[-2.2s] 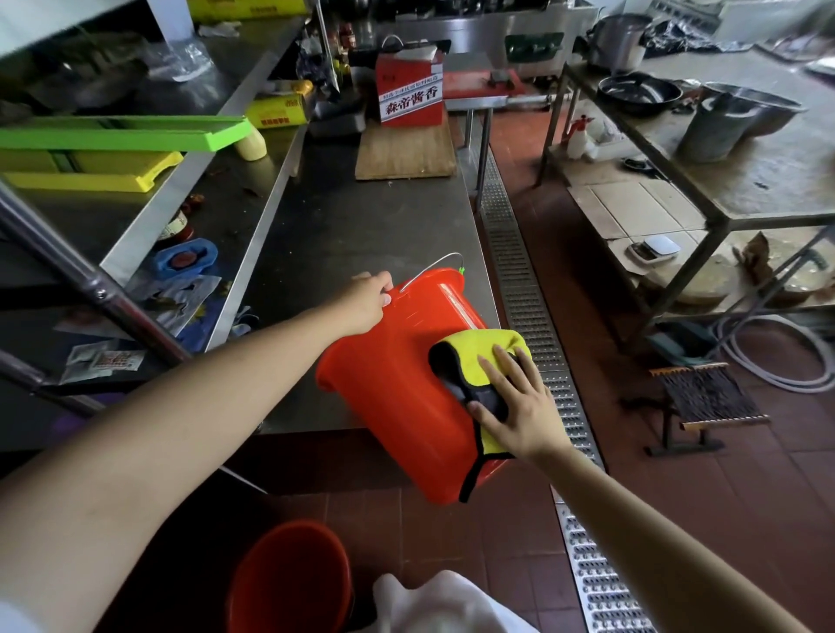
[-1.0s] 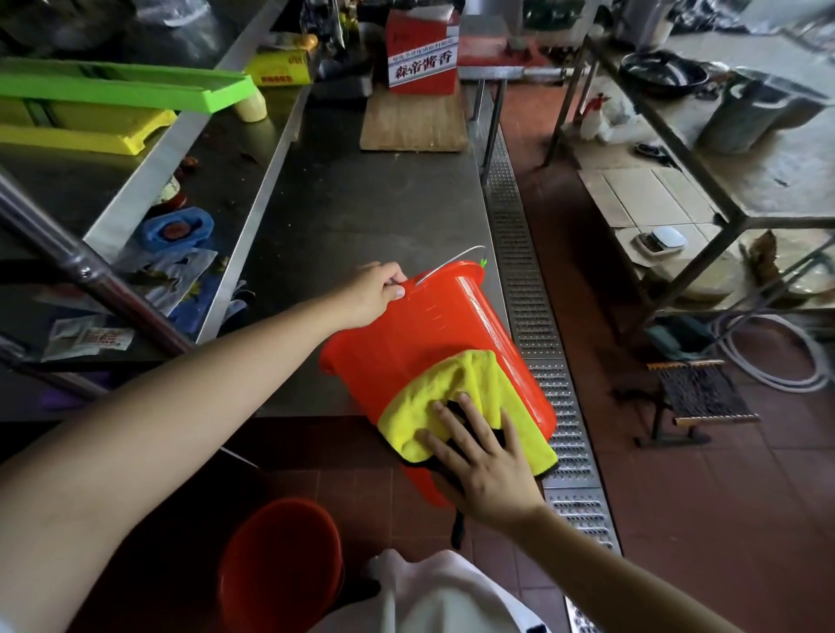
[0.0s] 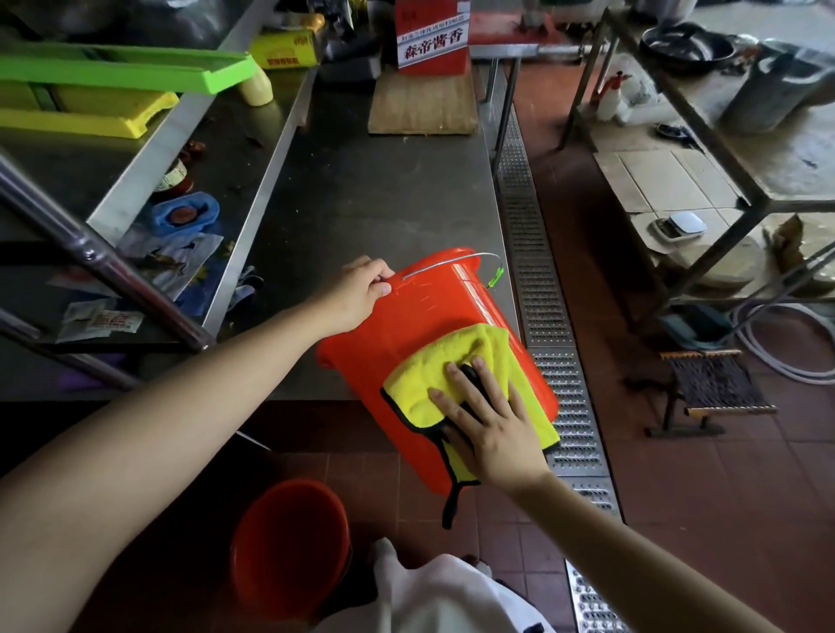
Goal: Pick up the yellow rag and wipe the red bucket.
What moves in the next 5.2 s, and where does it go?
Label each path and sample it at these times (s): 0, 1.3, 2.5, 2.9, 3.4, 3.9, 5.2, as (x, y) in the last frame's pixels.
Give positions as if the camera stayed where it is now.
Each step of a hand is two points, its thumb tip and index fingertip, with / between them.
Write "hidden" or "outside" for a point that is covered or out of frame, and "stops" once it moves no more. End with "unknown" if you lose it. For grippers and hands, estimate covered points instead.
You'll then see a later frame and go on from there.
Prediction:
yellow rag with black trim: (463, 389) (437, 359) (469, 390) (426, 308) (465, 382) (428, 309) (484, 401)
red bucket with green handle grip: (437, 359) (437, 372) (426, 363) (431, 373) (419, 365) (411, 383) (407, 380)
left hand: (386, 283)/(389, 282) (404, 254)/(414, 225) (411, 266)/(422, 252) (392, 272)/(405, 263) (384, 284)/(398, 268) (369, 287)/(393, 273) (479, 511)/(427, 429)
right hand: (446, 423)/(437, 387) (419, 381)/(414, 350) (468, 451)/(464, 413) (411, 349)/(410, 315) (459, 448)/(453, 401) (412, 353)/(421, 313) (486, 442)/(487, 413)

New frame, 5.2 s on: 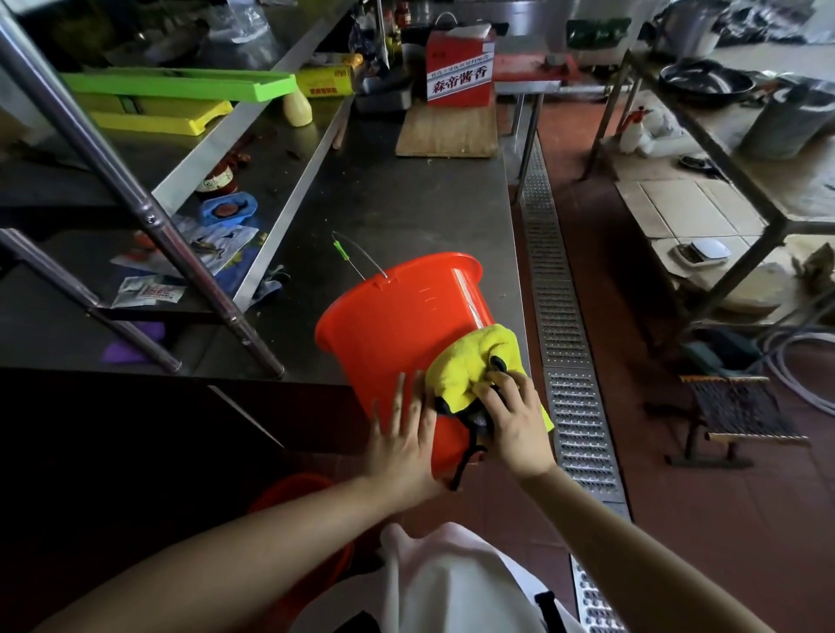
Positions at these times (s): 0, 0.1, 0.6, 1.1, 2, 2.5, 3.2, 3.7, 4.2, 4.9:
yellow rag with black trim: (478, 373) (482, 371) (498, 377) (501, 293) (465, 237) (464, 235) (463, 257) (445, 246) (461, 241) (446, 242)
red bucket with green handle grip: (407, 350) (413, 346) (431, 335) (435, 299) (446, 323) (449, 320) (444, 310) (443, 297) (449, 297) (452, 297)
left hand: (467, 473)/(424, 398) (468, 468)/(430, 397) (468, 460)/(437, 362) (475, 341)/(458, 261) (396, 248)/(397, 250) (427, 318)/(398, 251) (426, 329)/(385, 244) (426, 324)/(388, 252) (430, 323)/(394, 256) (435, 319)/(398, 263)
right hand: (477, 411)/(481, 385) (480, 411)/(490, 385) (495, 425)/(506, 391) (512, 334)/(519, 306) (445, 282)/(446, 245) (445, 279)/(446, 240) (429, 282)/(444, 248) (407, 256)/(417, 239) (423, 241)/(437, 234) (417, 248)/(422, 236)

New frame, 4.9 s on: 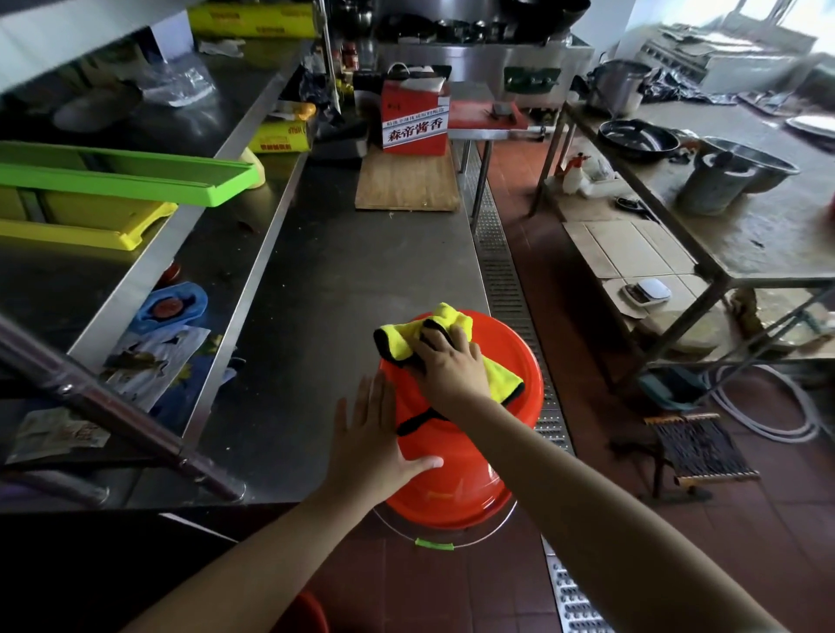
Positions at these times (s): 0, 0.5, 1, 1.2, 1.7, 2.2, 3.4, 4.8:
yellow rag with black trim: (441, 352) (449, 364) (462, 375) (511, 381) (496, 403) (456, 409) (520, 422) (540, 412)
left hand: (442, 458)/(389, 380) (441, 464)/(389, 386) (442, 458)/(391, 382) (445, 464)/(394, 385) (443, 462)/(393, 384) (443, 466)/(400, 386) (440, 461)/(418, 396) (396, 456)/(396, 388)
right hand: (410, 362)/(412, 343) (428, 383)/(422, 362) (443, 395)/(435, 373) (488, 390)/(489, 376) (472, 424)/(467, 392) (434, 433)/(418, 399) (517, 460)/(489, 421) (526, 426)/(499, 394)

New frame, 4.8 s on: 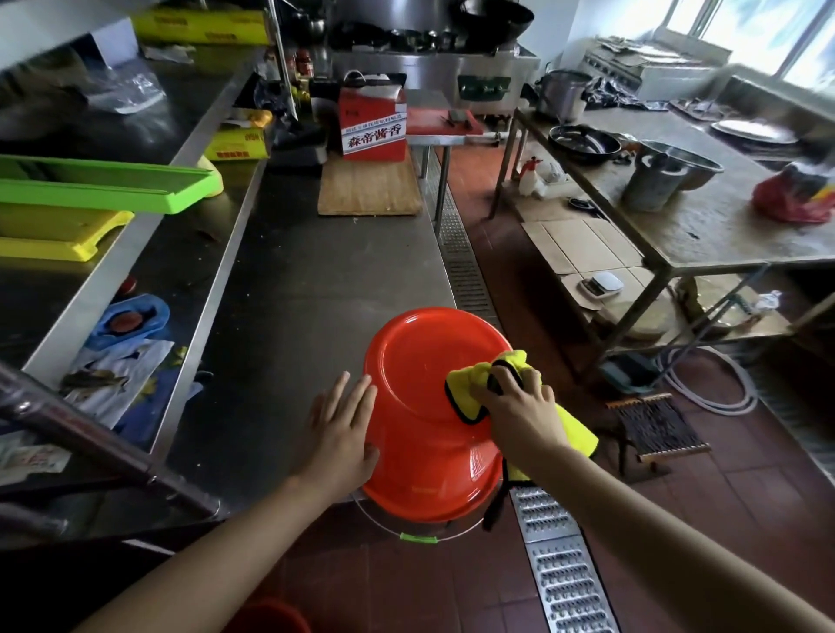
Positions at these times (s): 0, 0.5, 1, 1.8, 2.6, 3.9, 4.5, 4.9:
yellow rag with black trim: (509, 398) (415, 374) (422, 317) (500, 346) (481, 440) (295, 509) (264, 461) (277, 481)
left hand: (374, 453)/(370, 386) (365, 438)/(360, 386) (366, 430)/(360, 379) (414, 443)/(411, 396) (412, 444)/(406, 390) (231, 538)/(233, 516) (227, 521)/(230, 495) (254, 451)/(254, 424)
right hand: (497, 412)/(470, 384) (409, 401)/(381, 387) (403, 330)/(390, 323) (510, 350)/(486, 328) (481, 463)/(455, 424) (301, 526)/(268, 500) (275, 484)/(254, 462) (300, 393)/(289, 372)

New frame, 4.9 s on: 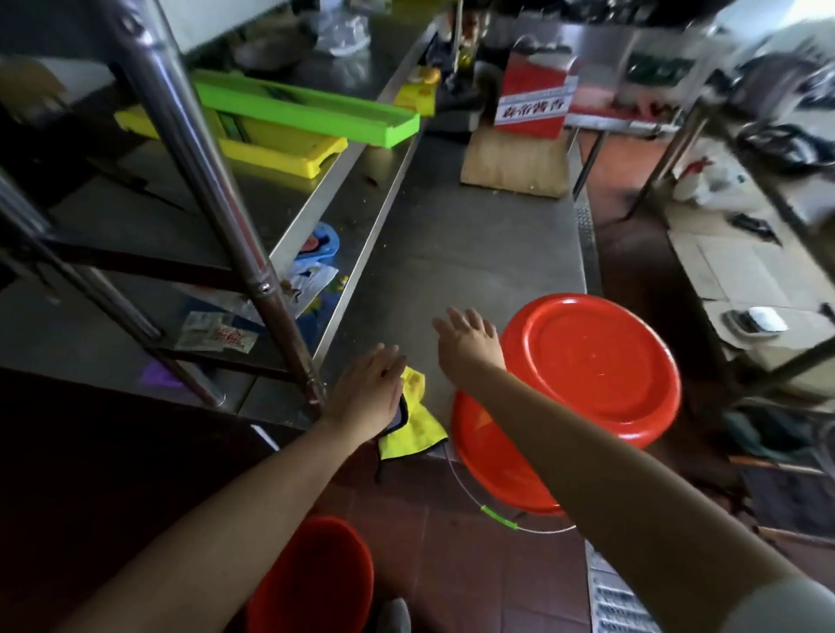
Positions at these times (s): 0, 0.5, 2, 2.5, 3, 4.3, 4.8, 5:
red bucket with green handle grip: (568, 398) (568, 398) (580, 416) (550, 403) (550, 426) outside outside outside
left hand: (396, 383)/(399, 360) (570, 379)/(531, 326) (525, 503)/(504, 408) (552, 516)/(546, 450) (595, 380)/(591, 306) outside outside outside
right hand: (444, 343)/(435, 321) (615, 379)/(655, 326) (656, 546)/(702, 492) (563, 510)/(591, 460) (568, 570)/(579, 519) outside outside outside

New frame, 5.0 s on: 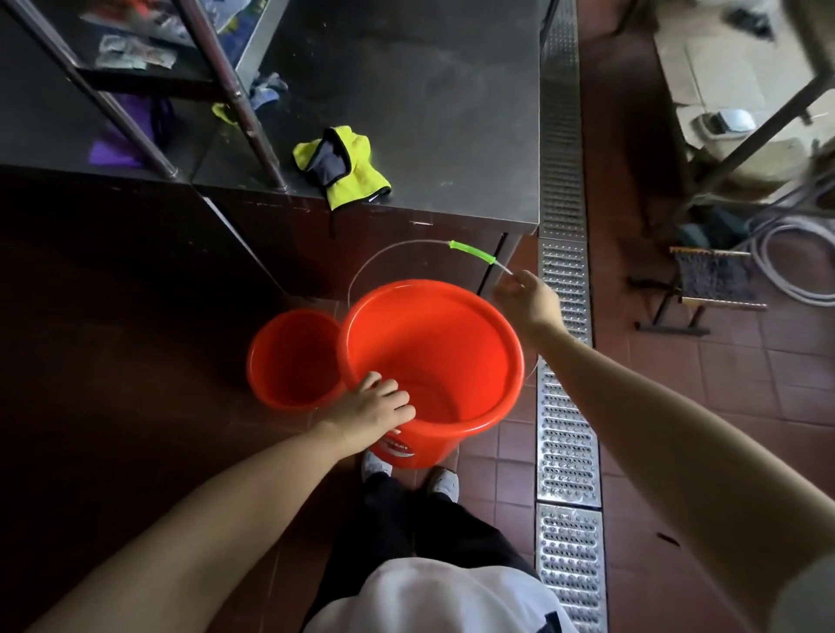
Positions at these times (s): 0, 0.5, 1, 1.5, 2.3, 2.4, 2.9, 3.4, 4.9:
red bucket with green handle grip: (431, 368) (433, 369) (440, 336) (432, 340) (441, 341) stops
red plastic bucket: (296, 360) (296, 360) (296, 360) (296, 360) (296, 360) (296, 360) (296, 360) (296, 360) (280, 337)
left hand: (371, 419)/(392, 416) (385, 408)/(399, 373) (409, 342)/(425, 312) (412, 342)/(431, 316) (413, 371)/(433, 349) (407, 387)/(425, 369) (380, 387)/(390, 358) (291, 381)/(288, 355) (207, 302)/(226, 323)
right hand: (497, 285)/(504, 296) (445, 323)/(446, 328) (447, 320)/(440, 314) (449, 325)/(442, 318) (454, 358)/(452, 360) (455, 382)/(450, 381) (422, 375)/(412, 362) (328, 368)/(339, 347) (361, 309)/(346, 330)

